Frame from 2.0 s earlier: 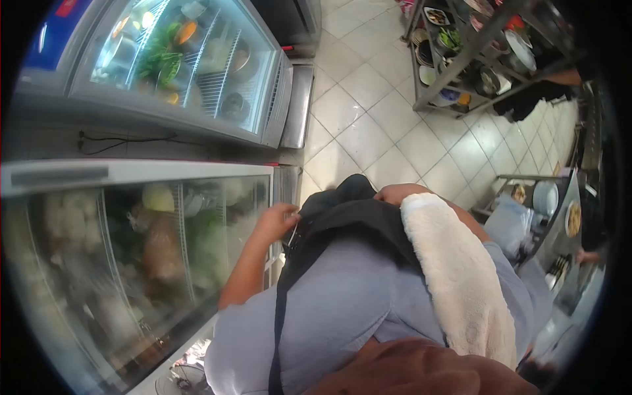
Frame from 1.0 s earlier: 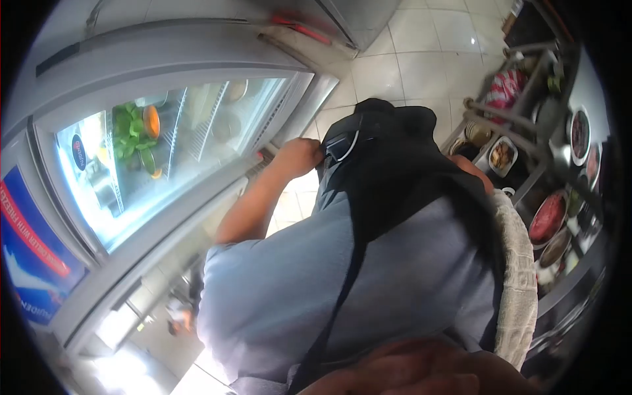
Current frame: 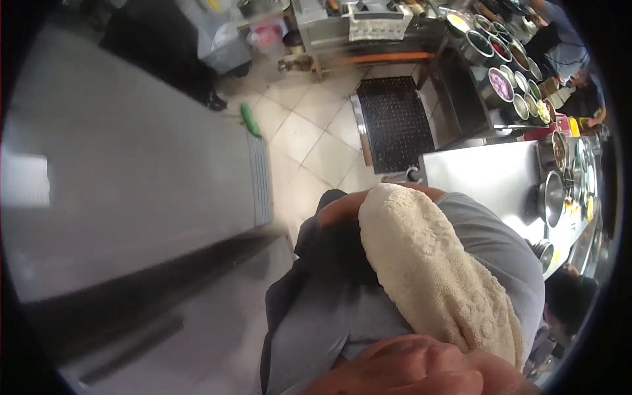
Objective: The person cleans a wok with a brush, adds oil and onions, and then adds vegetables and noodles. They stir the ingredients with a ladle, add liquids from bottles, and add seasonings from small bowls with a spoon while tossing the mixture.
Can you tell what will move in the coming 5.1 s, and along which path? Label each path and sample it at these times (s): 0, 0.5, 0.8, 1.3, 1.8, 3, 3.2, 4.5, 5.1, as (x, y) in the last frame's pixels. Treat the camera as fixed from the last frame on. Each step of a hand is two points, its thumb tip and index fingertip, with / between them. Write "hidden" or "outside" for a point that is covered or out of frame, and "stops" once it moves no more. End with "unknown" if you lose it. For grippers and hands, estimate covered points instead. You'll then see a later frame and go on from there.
right hand: (336, 229)/(338, 227) (364, 122)/(365, 127) (388, 100)/(388, 107) (408, 64)/(409, 72) (411, 65)/(412, 74) (413, 32)/(419, 43) (417, 53)/(417, 62) unknown

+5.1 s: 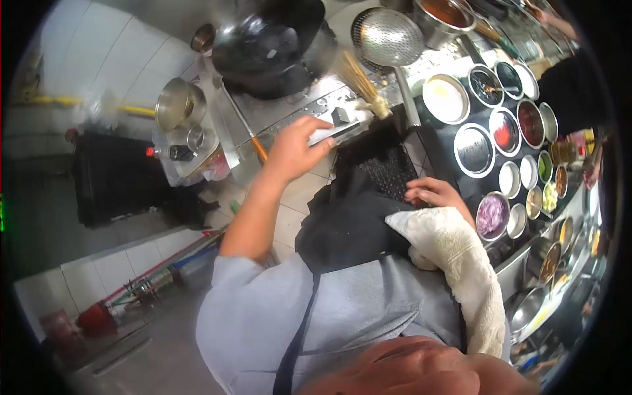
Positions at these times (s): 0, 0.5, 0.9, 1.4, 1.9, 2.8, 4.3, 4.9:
left hand: (331, 144)/(331, 130) (304, 74)/(298, 59) (300, 81)/(296, 63) (304, 172)/(308, 162) (306, 191)/(306, 181) (348, 187)/(351, 177) (466, 260)/(472, 256) (479, 268)/(481, 259)
right hand: (419, 195)/(410, 190) (391, 118)/(384, 121) (393, 108)/(388, 110) (385, 118)/(392, 112) (385, 119)/(383, 120) (380, 192)/(381, 192) (571, 292)/(574, 294) (508, 284)/(506, 281)

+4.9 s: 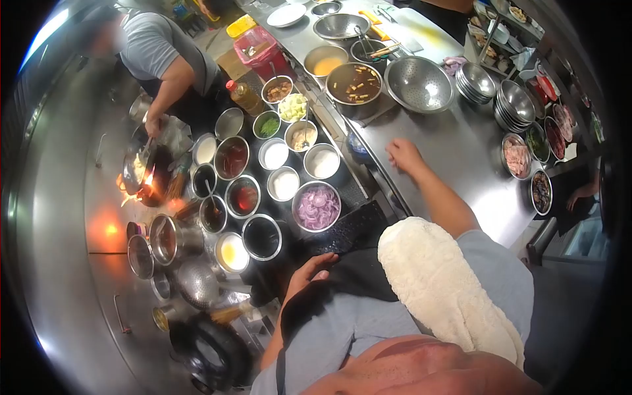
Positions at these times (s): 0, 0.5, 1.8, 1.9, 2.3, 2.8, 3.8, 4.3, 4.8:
bamboo wok brush: (230, 312) (230, 312) (230, 312) (230, 312) (230, 312) (230, 312) (226, 316) (236, 324) (191, 346)
left hand: (328, 272)/(331, 255) (325, 268)/(328, 252) (320, 304)/(325, 290) (323, 307)/(328, 294) (336, 315)/(341, 302) (238, 375)/(236, 372) (234, 362)/(221, 361) stops
right hand: (388, 146)/(387, 148) (389, 161)/(391, 161) (435, 211)/(434, 211) (441, 211)/(437, 212) (389, 224)/(387, 226) (313, 327)/(313, 324) (248, 316)/(240, 310) (261, 331)/(256, 320) (201, 345)/(185, 341)

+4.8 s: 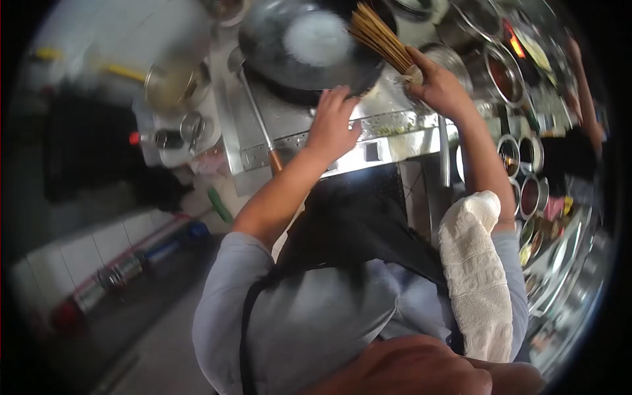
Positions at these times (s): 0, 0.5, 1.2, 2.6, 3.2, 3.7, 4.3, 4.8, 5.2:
black wok: (314, 39) (308, 32) (312, 34) (319, 52) (350, 38) (318, 57) (315, 39) stops
bamboo wok brush: (385, 44) (305, 48) (319, 18) (375, 13) (399, 37) (384, 9) outside (308, 11) outside
left hand: (357, 119)/(356, 97) (349, 110)/(345, 90) (324, 127)/(327, 121) (334, 119)/(332, 127) (378, 72)/(354, 80) (297, 124)/(292, 133) (322, 90)/(313, 100) (351, 105)/(347, 91) (357, 107)/(354, 93)
right hand: (409, 86)/(411, 48) (336, 62)/(332, 51) (343, 37)/(344, 31) (404, 53)/(400, 20) (405, 58)/(403, 36) (398, 36)/(405, 14) (333, 18)/outside (323, 32)/(322, 17) (345, 4)/outside

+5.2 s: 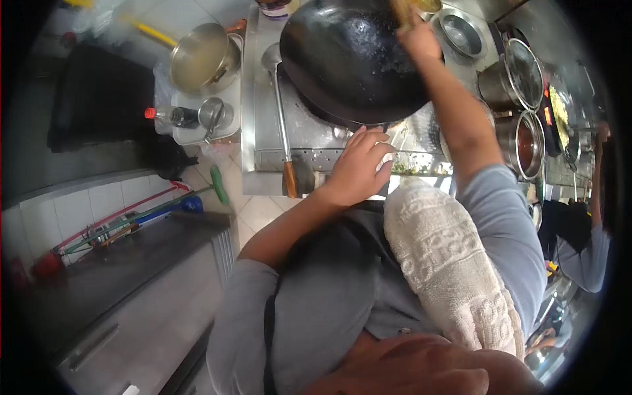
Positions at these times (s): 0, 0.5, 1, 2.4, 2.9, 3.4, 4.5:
bamboo wok brush: (402, 14) (394, 22) (377, 27) (435, 24) hidden hidden (415, 152)
left hand: (386, 163)/(388, 148) (338, 202)/(338, 191) (324, 206)/(326, 198) (291, 197)/(291, 187) unknown
right hand: (400, 35)/(411, 14) (391, 46)/(398, 25) (379, 65)/(383, 43) (434, 66)/(441, 42) unknown

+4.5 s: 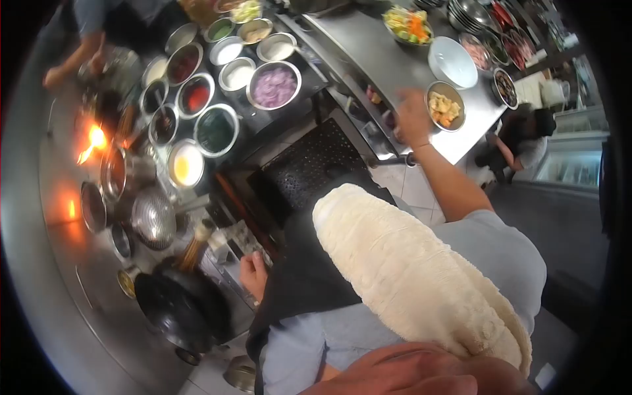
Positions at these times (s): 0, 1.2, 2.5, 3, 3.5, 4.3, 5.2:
metal ladle with wooden handle: (246, 331) (246, 331) (246, 331) (246, 331) (246, 331) (191, 331) (114, 181)
bowl of chopped cabbage and carrots: (408, 27) (408, 27) (406, 20) (264, 128) (279, 347) (288, 342) (285, 343)
steel bowl of yellow and orange food pieces: (445, 107) (403, 87) (406, 85) hidden hidden hidden hidden
left hand: (256, 252)/(260, 257) (296, 185)/(295, 182) (288, 171)/(288, 168) (260, 210)/(261, 203) (302, 339)/(303, 336) (319, 334)/(317, 330) (315, 295)/(319, 295)
right hand: (403, 106)/(401, 96) (420, 91)/(417, 96) (417, 34)/(415, 33) (299, 105)/(291, 101) (256, 322)/(259, 314) (222, 331)/(217, 323) (128, 176)/(130, 176)

